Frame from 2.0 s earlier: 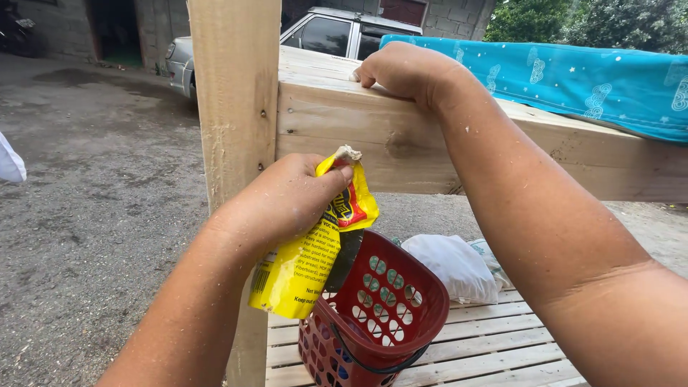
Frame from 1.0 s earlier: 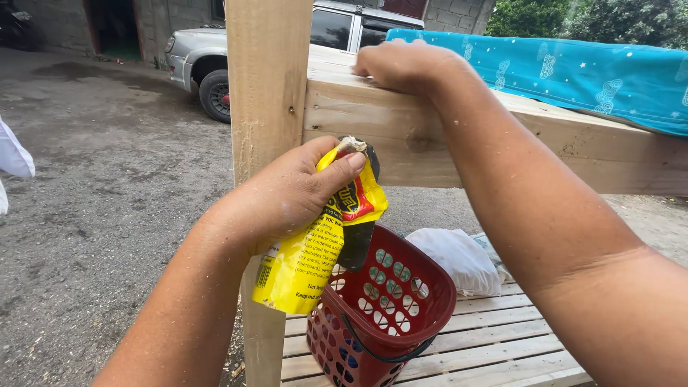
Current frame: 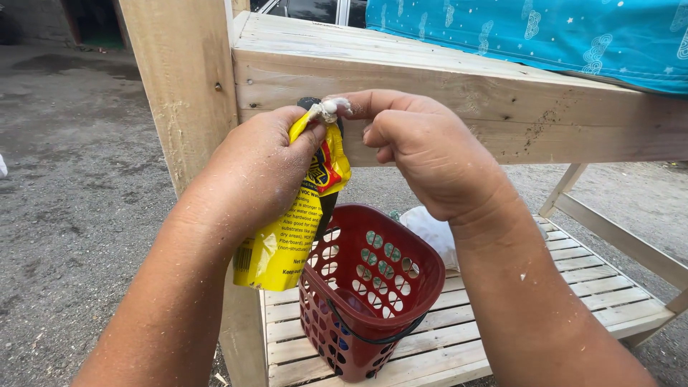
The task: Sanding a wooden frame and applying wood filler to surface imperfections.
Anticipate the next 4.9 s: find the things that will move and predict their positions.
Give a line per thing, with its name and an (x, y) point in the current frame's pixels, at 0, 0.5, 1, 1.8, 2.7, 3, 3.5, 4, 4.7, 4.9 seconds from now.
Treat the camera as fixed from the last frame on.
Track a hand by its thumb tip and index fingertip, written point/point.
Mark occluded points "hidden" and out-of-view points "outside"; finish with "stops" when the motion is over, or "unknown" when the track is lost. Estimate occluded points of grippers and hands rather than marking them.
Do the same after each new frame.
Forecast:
yellow wood filler pouch: (296, 204) (292, 209) (290, 208) (299, 209) (345, 194) (339, 190) (314, 159) (281, 144) (274, 141) (274, 133)
black sandpaper sheet: (327, 211) (327, 210) (324, 210) (331, 213) (378, 207) (367, 199) (352, 172) (320, 165) (306, 159) (304, 155)
left hand: (325, 127)/(321, 133) (319, 131)/(317, 145) (319, 129)/(315, 147) (325, 139)/(321, 145) (379, 121)/(381, 136) (378, 112)/(371, 113) (346, 85)/(356, 109) (318, 71)/(334, 105) (303, 58)/(319, 100) (305, 47)/(318, 93)
right hand: (372, 133)/(336, 113) (362, 51)/(350, 43) (380, 40)/(399, 28) (300, 14)/(321, 23) (413, 130)/(384, 110) (408, 122)/(381, 101) (338, 26)/(306, 11) (321, 51)/(287, 51) (364, 41)/(336, 28) (351, 69)/(324, 57)

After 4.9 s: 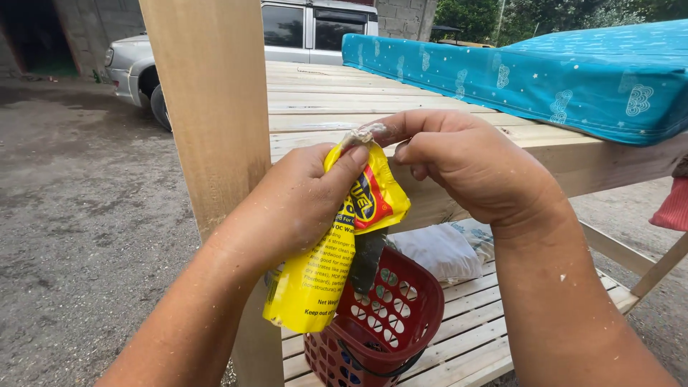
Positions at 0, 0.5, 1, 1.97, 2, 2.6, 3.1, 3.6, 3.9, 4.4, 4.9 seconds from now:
yellow wood filler pouch: (334, 231) (339, 243) (338, 237) (335, 239) (335, 240) (329, 241) (313, 254) (309, 253) (309, 246) (317, 262) (314, 277)
black sandpaper sheet: (369, 252) (369, 253) (370, 245) (371, 249) (372, 249) (365, 254) (354, 266) (351, 261) (351, 257) (359, 279) (355, 292)
left hand: (366, 150)/(369, 183) (376, 163)/(366, 194) (365, 155)/(358, 182) (356, 156)/(352, 191) (356, 157)/(351, 192) (353, 160)/(355, 192) (345, 166)/(361, 199) (335, 166)/(351, 204) (331, 163)/(343, 174) (351, 175)/(359, 175) (342, 186)/(348, 198)
right hand: (404, 161)/(372, 147) (395, 169)/(358, 159) (401, 166)/(365, 152) (309, 123)/(308, 123) (306, 124)/(304, 123) (296, 125)/(298, 123) (288, 123)/(287, 117) (346, 111)/(365, 103) (391, 100)/(351, 89) (402, 179)/(352, 156) (317, 116)/(305, 112)

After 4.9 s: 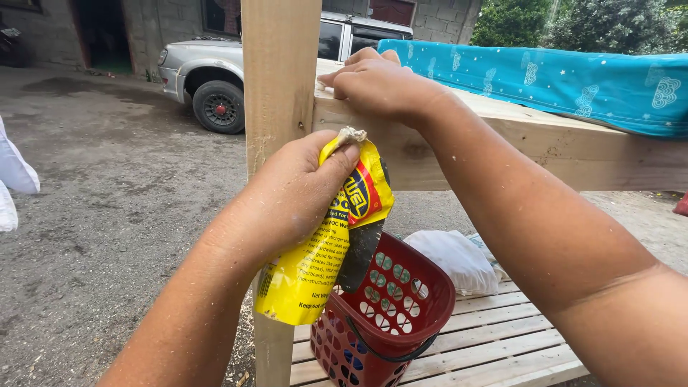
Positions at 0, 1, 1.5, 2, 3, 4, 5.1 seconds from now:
yellow wood filler pouch: (327, 229) (299, 239) (324, 272) (363, 304) (552, 218) (552, 234) (533, 225)
black sandpaper sheet: (362, 245) (336, 254) (357, 287) (392, 321) (597, 237) (581, 255) (563, 245)
left hand: (357, 148)/(362, 165) (325, 154)/(336, 176) (355, 198)/(361, 193) (397, 231)/(392, 224) (602, 153)/(600, 172) (588, 178)/(582, 186) (565, 169)/(569, 183)
right hand: (340, 100)/(329, 97) (376, 96)/(396, 85) (406, 206)/(370, 178) (434, 252)/(401, 214) (580, 103)/(547, 103) (633, 176)/(591, 158) (570, 100)/(544, 91)

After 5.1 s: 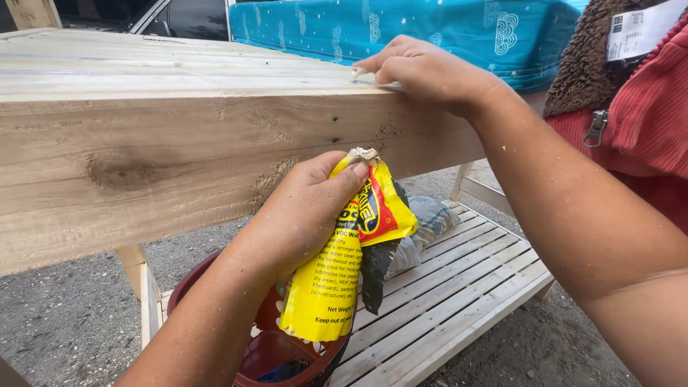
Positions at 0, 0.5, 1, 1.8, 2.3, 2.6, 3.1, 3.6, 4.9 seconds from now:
yellow wood filler pouch: (345, 242) (341, 237) (342, 234) (332, 237) (312, 240) (303, 262) (255, 338) (183, 384) (240, 340)
black sandpaper sheet: (378, 261) (374, 255) (375, 252) (370, 255) (352, 258) (342, 279) (325, 286) (239, 375) (249, 380)
left hand: (367, 166)/(382, 180) (362, 159)/(376, 173) (363, 155)/(377, 174) (355, 155)/(371, 173) (332, 157)/(351, 173) (323, 179)/(341, 196) (263, 254)/(297, 265) (209, 307)/(231, 314) (245, 337)/(231, 333)
right hand: (386, 72)/(363, 62) (377, 61)/(354, 56) (379, 73)/(357, 75) (401, 76)/(370, 80) (397, 72)/(373, 80) (384, 78)/(378, 77) (361, 258)/(308, 252) (258, 316)/(258, 266) (283, 340)/(258, 295)

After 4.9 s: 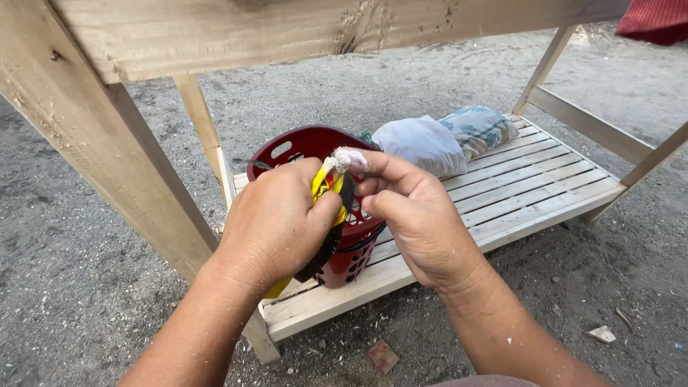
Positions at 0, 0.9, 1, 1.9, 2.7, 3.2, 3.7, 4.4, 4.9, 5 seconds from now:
yellow wood filler pouch: (326, 199) (251, 170) (253, 173) (262, 178) (263, 181) (265, 184) (242, 190) (244, 191) (254, 262) (245, 296)
black sandpaper sheet: (333, 234) (287, 170) (285, 175) (282, 191) (294, 189) (297, 192) (271, 196) (278, 188) (330, 203) (325, 225)
left hand: (332, 195)/(316, 193) (277, 124)/(276, 127) (284, 118)/(276, 125) (292, 111)/(299, 114) (290, 105)/(290, 129) (296, 108)/(294, 136) (271, 117)/(276, 142) (254, 126)/(271, 144) (252, 178)/(301, 179) (239, 205)/(292, 202)
right hand: (368, 202)/(343, 160) (355, 123)/(359, 55) (368, 118)/(379, 53) (330, 125)/(307, 103) (386, 113)/(395, 47) (357, 114)/(344, 37) (360, 93)/(365, 57) (304, 122)/(272, 88) (381, 168)/(307, 169) (377, 191)/(291, 184)

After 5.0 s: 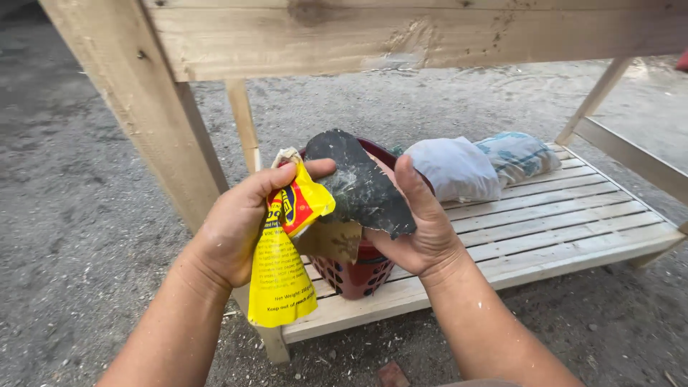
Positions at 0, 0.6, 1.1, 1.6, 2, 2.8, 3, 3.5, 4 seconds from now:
yellow wood filler pouch: (282, 239) (234, 261) (293, 211) (410, 154) (397, 176) (55, 306) (42, 342) (103, 305) (82, 301)
black sandpaper sheet: (357, 188) (567, 80) (682, 23) outside (678, 19) (234, 69) (278, 190) (272, 196) (275, 190)
left hand: (289, 162)/(331, 168) (229, 171)/(261, 196) (310, 133)/(333, 155) (424, 84)/(445, 110) (403, 111)/(423, 131) (59, 219)/(84, 239) (55, 249)/(80, 265) (90, 230)/(119, 239) (56, 236)/(92, 235)
right hand: (405, 158)/(334, 149) (558, 12)/outside (655, 28)/outside outside (625, 47)/(658, 23) (215, 110)/(226, 68) (263, 212)/(273, 186) (263, 210)/(271, 183) (268, 222)/(232, 214)

